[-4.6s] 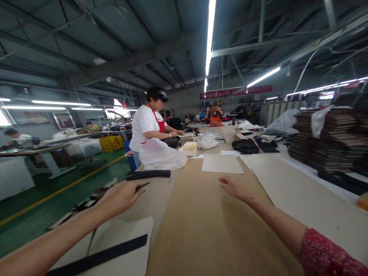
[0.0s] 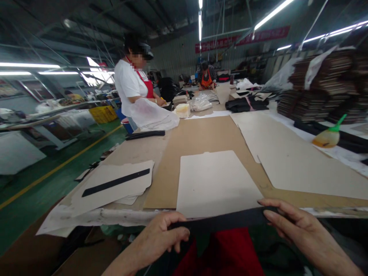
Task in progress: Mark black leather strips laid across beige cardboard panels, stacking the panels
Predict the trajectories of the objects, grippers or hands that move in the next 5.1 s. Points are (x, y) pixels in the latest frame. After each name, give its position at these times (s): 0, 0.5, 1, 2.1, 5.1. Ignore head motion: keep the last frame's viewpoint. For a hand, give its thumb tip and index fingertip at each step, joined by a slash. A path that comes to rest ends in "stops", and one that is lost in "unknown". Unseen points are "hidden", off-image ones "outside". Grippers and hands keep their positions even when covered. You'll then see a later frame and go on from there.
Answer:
black leather strip: (224, 222) (212, 191) (214, 189) (214, 189) (218, 190)
left hand: (190, 232)/(189, 237) (185, 192)/(181, 201) (187, 191)/(183, 201) (187, 191)/(183, 199) (185, 192)/(184, 187)
right hand: (263, 211)/(258, 203) (246, 182)/(248, 180) (246, 182)/(248, 180) (246, 181)/(247, 179) (247, 187)/(249, 187)

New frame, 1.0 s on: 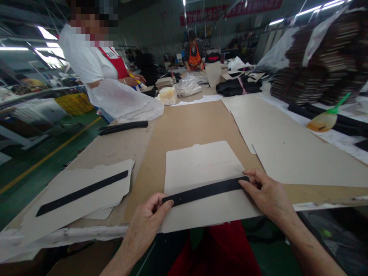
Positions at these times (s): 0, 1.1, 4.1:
left hand: (172, 199)/(169, 209) (173, 197)/(170, 205) (171, 197)/(170, 191)

